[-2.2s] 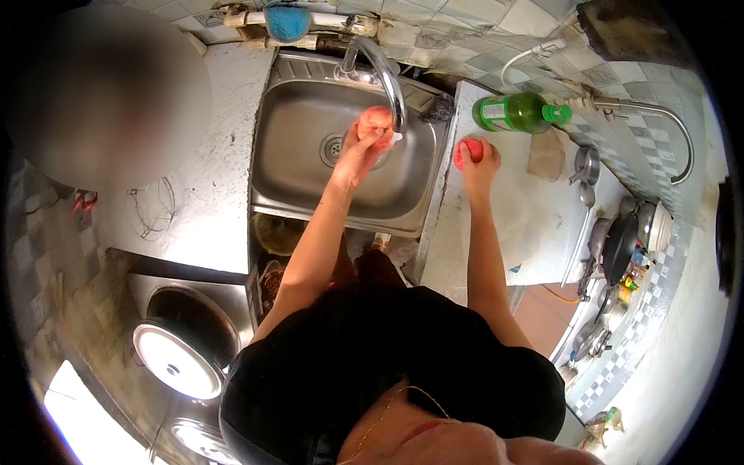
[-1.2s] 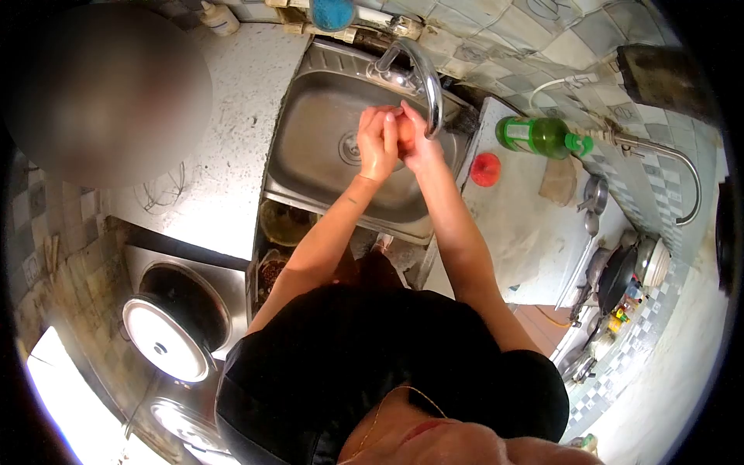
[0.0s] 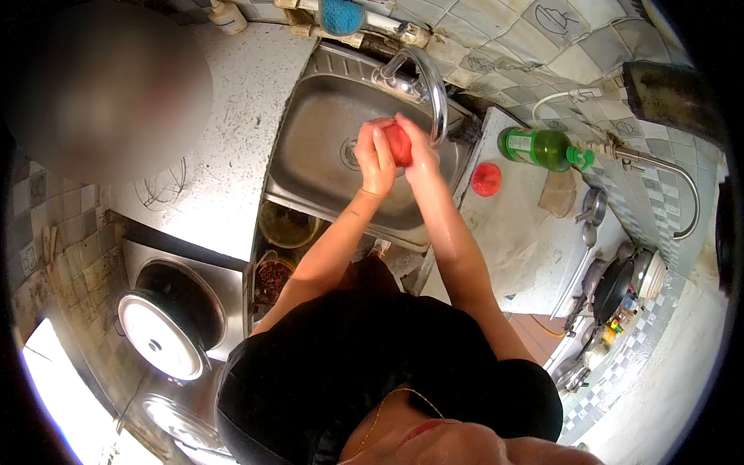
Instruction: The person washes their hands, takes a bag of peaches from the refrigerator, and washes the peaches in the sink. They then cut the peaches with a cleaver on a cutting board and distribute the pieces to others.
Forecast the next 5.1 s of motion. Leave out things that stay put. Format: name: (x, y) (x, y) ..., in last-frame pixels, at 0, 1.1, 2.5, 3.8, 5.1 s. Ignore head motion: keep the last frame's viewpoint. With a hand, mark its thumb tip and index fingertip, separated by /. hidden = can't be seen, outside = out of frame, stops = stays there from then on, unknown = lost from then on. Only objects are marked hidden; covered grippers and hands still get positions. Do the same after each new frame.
large peach: (395, 144) (400, 139) (413, 163) (376, 190) (383, 184)
small red peach: (486, 179) (486, 179) (486, 179) (400, 152) (406, 145)
left hand: (377, 124)/(391, 120) (380, 115)/(402, 120) (397, 126)/(428, 140) (395, 154)/(400, 148) (404, 161)/(401, 135)
right hand: (402, 117)/(399, 113) (397, 135)/(407, 116) (425, 142)/(415, 137) (413, 156)/(405, 134) (403, 131)/(402, 131)

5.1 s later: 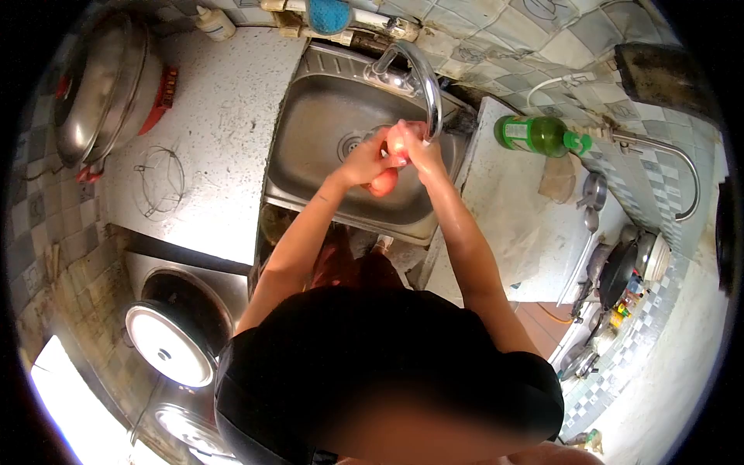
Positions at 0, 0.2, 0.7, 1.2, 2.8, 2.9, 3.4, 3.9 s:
large peach: (381, 180) (386, 180) (398, 181) (366, 165) (473, 328) (474, 353) (474, 389) (455, 432)
small red peach: (401, 139) (405, 144) (406, 135) (355, 127) (359, 429) (365, 435) (375, 457) (357, 455)
translucent plastic bag: hidden hidden hidden hidden (506, 317) (508, 341) (500, 381) (468, 425)
left hand: (400, 156)/(396, 130) (402, 162)/(398, 124) (407, 136)/(402, 121) (358, 118)/(363, 123) (495, 324)/(492, 328) (492, 350)/(486, 355) (485, 389)/(478, 392) (457, 435)/(456, 432)
right hand: (398, 125)/(396, 126) (414, 116)/(408, 119) (412, 116)/(410, 113) (429, 96)/(429, 78) (361, 429)/(359, 435) (369, 436)/(365, 436) (380, 457)/(373, 456) (360, 454)/(350, 455)

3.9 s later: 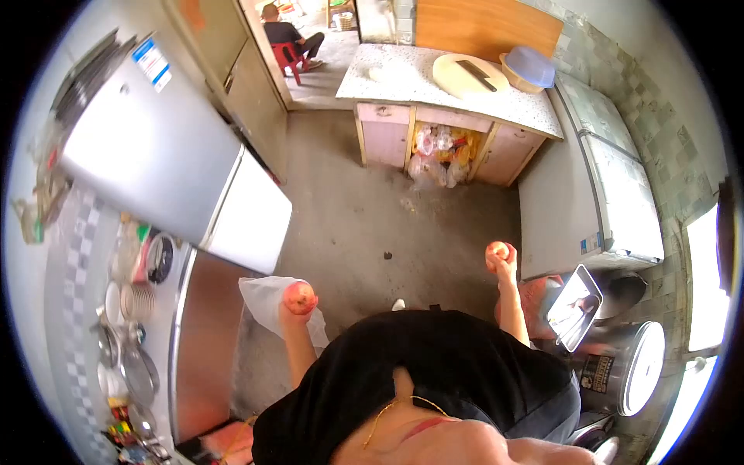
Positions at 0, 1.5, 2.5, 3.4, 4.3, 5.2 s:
large peach: (300, 298) (413, 76) (438, 52) (477, 55) (489, 47) (491, 51)
small red peach: (498, 252) (432, 40) (399, 64) stops
translucent plastic bag: (273, 305) (381, 54) stops
left hand: (294, 290)/(294, 284) (411, 62)/(403, 66) (432, 45)/(440, 52) (476, 51)/(478, 56) (485, 38)/(490, 55) (488, 44)/(492, 58)
right hand: (493, 252)/(505, 243) (424, 43)/(430, 41) (484, 86)/(489, 79) (493, 70)/(494, 62) (495, 75)/(495, 59) (499, 83)/(500, 68)

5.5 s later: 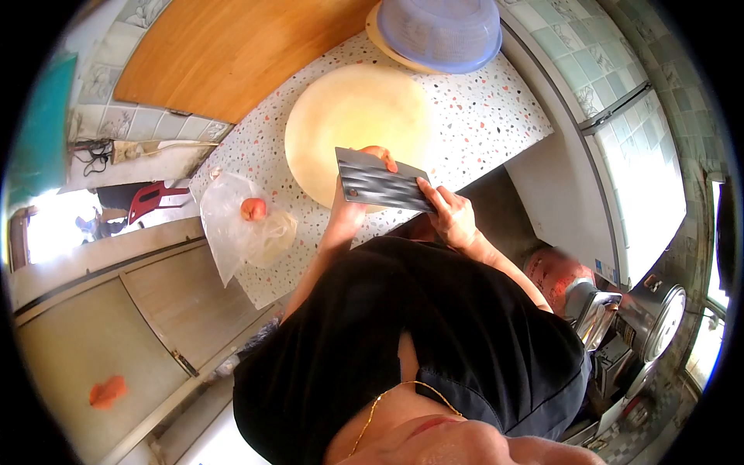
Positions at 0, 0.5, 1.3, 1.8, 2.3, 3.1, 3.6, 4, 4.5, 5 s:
large peach: (374, 157) (394, 166) (421, 143) (424, 147) (436, 139) (438, 149) (424, 139) (420, 131) (425, 123) (423, 125)
steel cleaver: (381, 181) (406, 155) (428, 167) (463, 145) (425, 165) (482, 136) (485, 128) (460, 121) (432, 149) (479, 128)
small peach slice: hidden hidden hidden hidden hidden (461, 127) (456, 116) (452, 107) stops
left hand: (356, 150)/(387, 157) (365, 139)/(399, 144) (394, 125)/(424, 138) (400, 119)/(427, 131) (410, 116)/(441, 129) (408, 117)/(434, 129) (395, 115)/(425, 121) (417, 143)/(417, 118) (424, 128)/(430, 119) (419, 134)/(408, 109)
right hand: (432, 208)/(420, 178) (441, 203)/(438, 179) (450, 209)/(452, 178) (463, 196)/(463, 193) (452, 211)/(452, 175) (481, 184)/(483, 173) (480, 170)/(485, 163) (470, 172)/(471, 160) (460, 191)/(459, 163) (483, 175)/(486, 164)

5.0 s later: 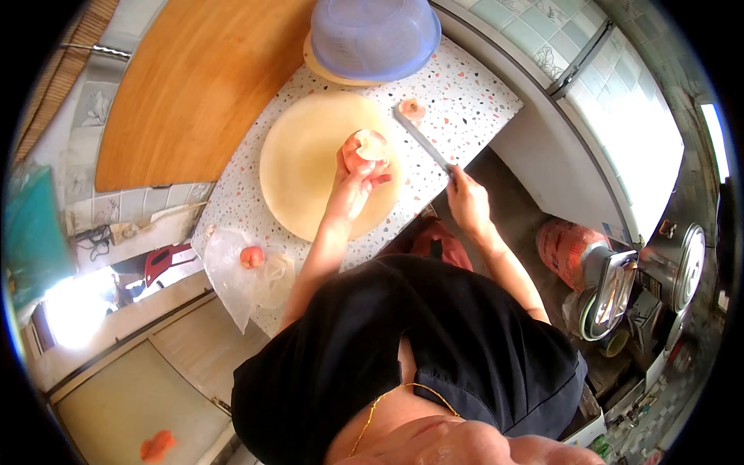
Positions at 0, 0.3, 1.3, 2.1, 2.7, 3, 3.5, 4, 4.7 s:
large peach: (366, 151) (366, 154) (304, 190) (303, 194) (303, 194) (303, 194) (312, 182) (312, 181) (286, 242)
steel cleaver: (421, 138) (403, 148) (303, 177) (294, 176) (289, 172) (313, 170) (315, 128) (331, 129) (331, 129)
left hand: (369, 159)/(356, 134) (369, 166)/(365, 132) (317, 192)/(300, 180) (304, 222)/(293, 214) (306, 226)/(295, 219) (313, 212)/(290, 205) (317, 190)/(296, 177) (330, 191)/(297, 177) (311, 245)/(273, 226)
right hand: (450, 177)/(450, 165) (444, 187)/(442, 173) (338, 200)/(341, 195) (324, 194)/(330, 188) (321, 190)/(327, 184) (343, 186)/(349, 182) (347, 152)/(340, 135) (323, 186)/(302, 166) (304, 225)/(274, 205)

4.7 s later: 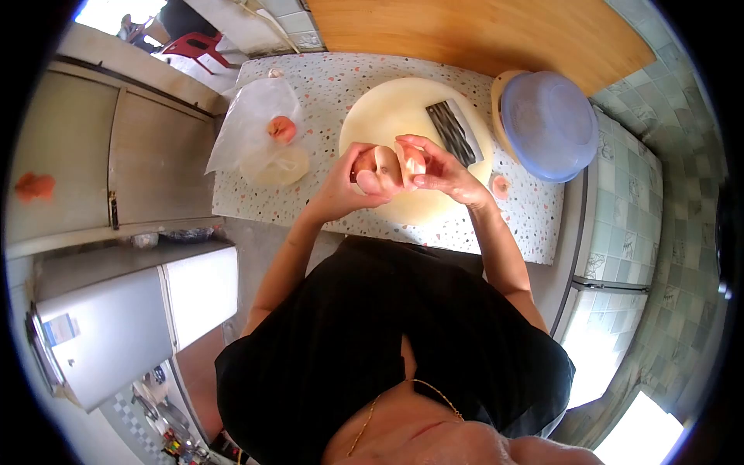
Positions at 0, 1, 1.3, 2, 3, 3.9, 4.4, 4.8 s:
large peach: (375, 170) (188, 223) (167, 227) (152, 210) (147, 87) (162, 11) outside outside
small red peach: (281, 130) (281, 130) (281, 130) (289, 118) (192, 76) outside outside outside
translucent plastic bag: (253, 126) (253, 126) (253, 126) (262, 123) (179, 77) outside outside outside
peach half: (412, 163) (214, 216) (189, 232) (164, 221) (144, 103) (163, 18) outside outside
left hand: (389, 194)/(379, 148) (180, 247)/(200, 203) (154, 248)/(177, 208) (140, 220)/(157, 201) (138, 89)/(156, 82) (152, 17)/(166, 9) outside outside
right hand: (414, 182)/(400, 138) (215, 231)/(217, 197) (189, 245)/(194, 218) (279, 129)/(281, 111) (182, 79)/(196, 70) outside outside outside

